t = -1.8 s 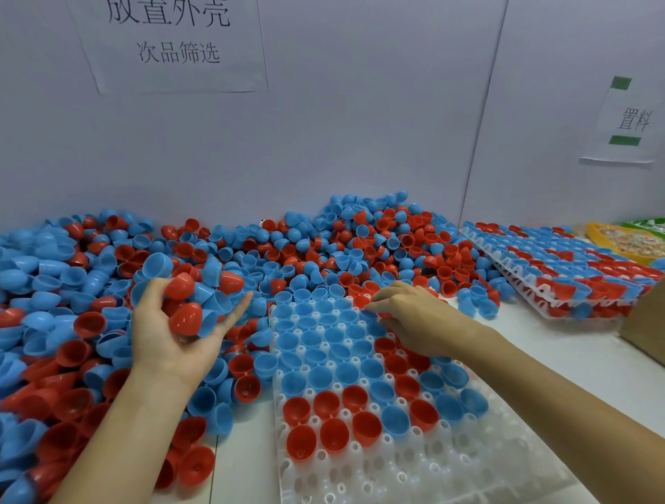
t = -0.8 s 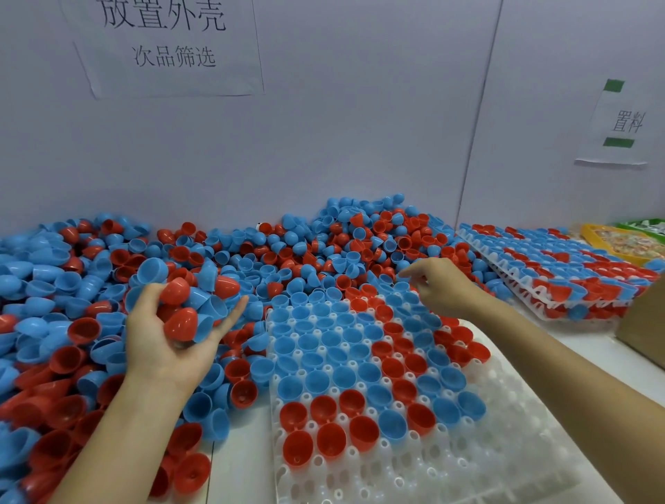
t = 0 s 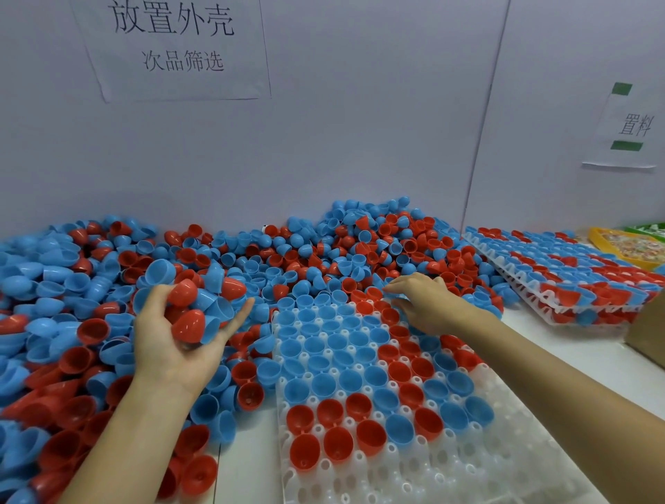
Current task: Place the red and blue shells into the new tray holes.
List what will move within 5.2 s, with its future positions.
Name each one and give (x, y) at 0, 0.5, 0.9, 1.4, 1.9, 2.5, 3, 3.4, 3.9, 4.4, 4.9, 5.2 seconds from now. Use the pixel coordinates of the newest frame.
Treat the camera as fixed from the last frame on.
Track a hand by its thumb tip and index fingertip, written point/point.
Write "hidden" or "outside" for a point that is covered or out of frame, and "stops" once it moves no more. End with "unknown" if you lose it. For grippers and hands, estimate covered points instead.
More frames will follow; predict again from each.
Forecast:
right hand: (393, 297)/(391, 300) (385, 299)/(365, 289) (389, 298)/(365, 283) (373, 304)/(350, 288) (353, 304)/(329, 286) (344, 302)/(326, 282) (369, 280)/(353, 267) (423, 301)/(410, 295) (395, 324)/(379, 310) (391, 324)/(377, 313) (390, 315)/(374, 303) (322, 301)/(312, 291)

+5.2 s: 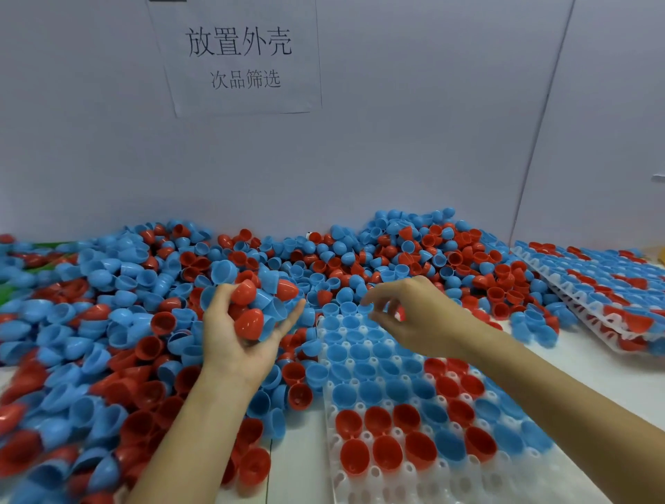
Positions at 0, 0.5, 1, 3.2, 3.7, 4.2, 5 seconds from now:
blue plastic shell: hidden hidden (278, 310) (569, 430) (564, 436) stops
right hand: (370, 310)/(359, 299) (280, 306)/(275, 313) (301, 304)/(282, 306) (544, 414)/(528, 399) (538, 418)/(521, 409) (535, 409)/(514, 398) (268, 338)/(266, 315)

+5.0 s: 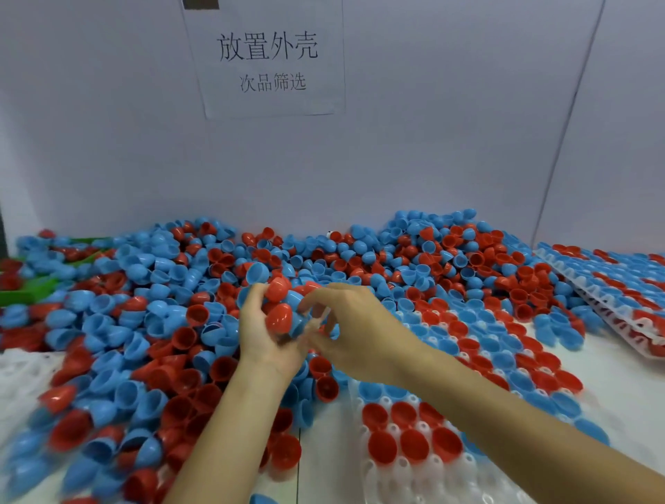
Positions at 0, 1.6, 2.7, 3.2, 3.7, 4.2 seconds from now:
left hand: (283, 279)/(296, 289) (285, 279)/(291, 276) (289, 281)/(304, 284) (292, 283)/(301, 283) (298, 285)/(307, 287) (302, 279)/(313, 282)
right hand: (299, 331)/(297, 310) (277, 203)/(271, 150) (311, 304)/(298, 287) (315, 297)/(315, 290) (322, 292)/(310, 287) (332, 292)/(321, 292)

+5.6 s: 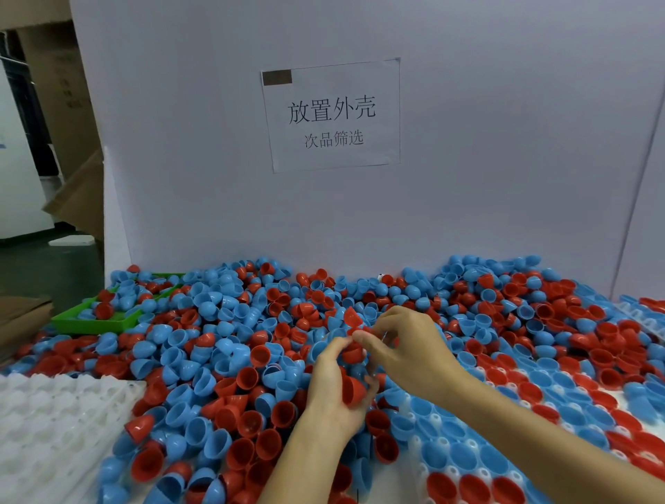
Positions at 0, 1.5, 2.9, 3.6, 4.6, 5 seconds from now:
handful of red and blue shells: (353, 364) (353, 367) (355, 366) (371, 372) stops
red plastic shell: hidden (560, 380) outside hidden hidden outside
red plastic shell: (353, 318) (536, 351) outside hidden outside outside
left hand: (362, 337)/(376, 340) (367, 340)/(376, 346) (371, 339)/(380, 343) (386, 341)/(396, 349) (389, 337)/(401, 349) (388, 343)/(399, 348)
right hand: (352, 330)/(366, 356) (551, 364)/(530, 356) outside (459, 364)/(442, 352) (406, 337)/(407, 341) (398, 340)/(393, 338)

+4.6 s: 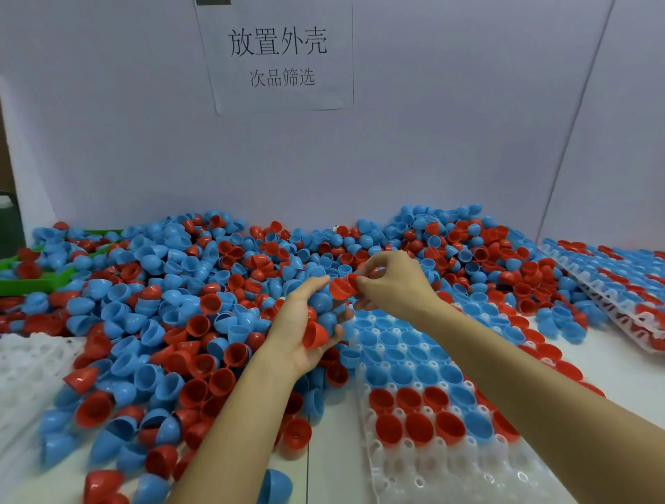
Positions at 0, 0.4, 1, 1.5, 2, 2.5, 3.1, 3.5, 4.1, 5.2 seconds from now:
red plastic shell: hidden hidden (349, 289) (351, 290) (343, 301) (389, 315) (416, 458) (404, 497) stops
red plastic shell: (342, 288) (341, 295) (340, 273) (333, 282) (333, 285) (376, 289) (403, 412) (393, 455) (393, 459) (395, 451)
red plastic shell: hidden hidden hidden hidden hidden (335, 302) (334, 304) (334, 304) (335, 305) (363, 283)
left hand: (337, 277)/(349, 288) (337, 283)/(347, 287) (340, 288)/(348, 291) (344, 282)/(357, 289) (346, 281)/(359, 289) (336, 290)/(340, 301) (335, 292)/(338, 300) (333, 292)/(338, 300) (336, 293)/(340, 301) (330, 286)/(334, 291)
right hand: (354, 278)/(356, 281) (347, 280)/(342, 278) (365, 284)/(357, 281) (357, 290)/(351, 274) (346, 292)/(329, 288) (389, 301)/(375, 292) (402, 429)/(396, 428) (391, 472)/(383, 458) (392, 475)/(385, 456) (364, 283)/(352, 273)

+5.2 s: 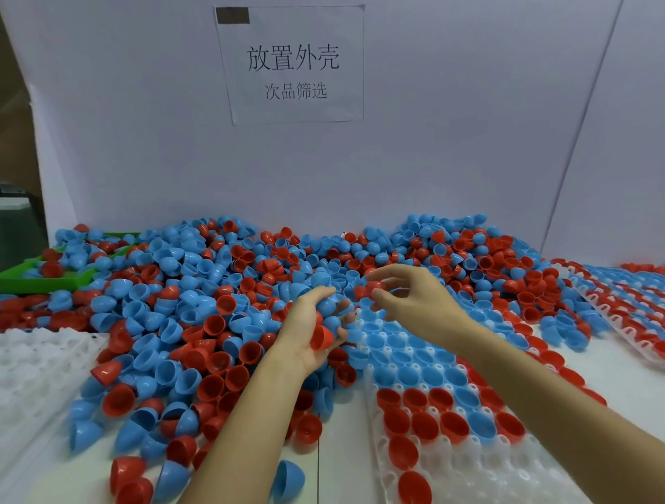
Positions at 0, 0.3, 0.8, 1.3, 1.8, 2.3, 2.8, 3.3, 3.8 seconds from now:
red plastic shell: (372, 288) (402, 348) (187, 197) hidden hidden hidden hidden hidden hidden
blue plastic shell: hidden hidden hidden hidden hidden hidden (344, 302) (385, 310) (459, 459)
blue plastic shell: hidden hidden hidden hidden (339, 268) (340, 282) (343, 284) (381, 293) (443, 424)
left hand: (340, 290)/(344, 295) (336, 290)/(340, 297) (337, 292)/(341, 298) (346, 294)/(353, 302) (346, 287)/(344, 286) (341, 285)/(333, 280) stops
right hand: (373, 288)/(362, 278) (404, 356)/(397, 362) (331, 268)/(332, 235) (327, 283)/(326, 278) (351, 262)/(351, 279) (346, 276)/(342, 274) (346, 292)/(346, 285) (386, 303)/(395, 313) (442, 444)/(436, 431)

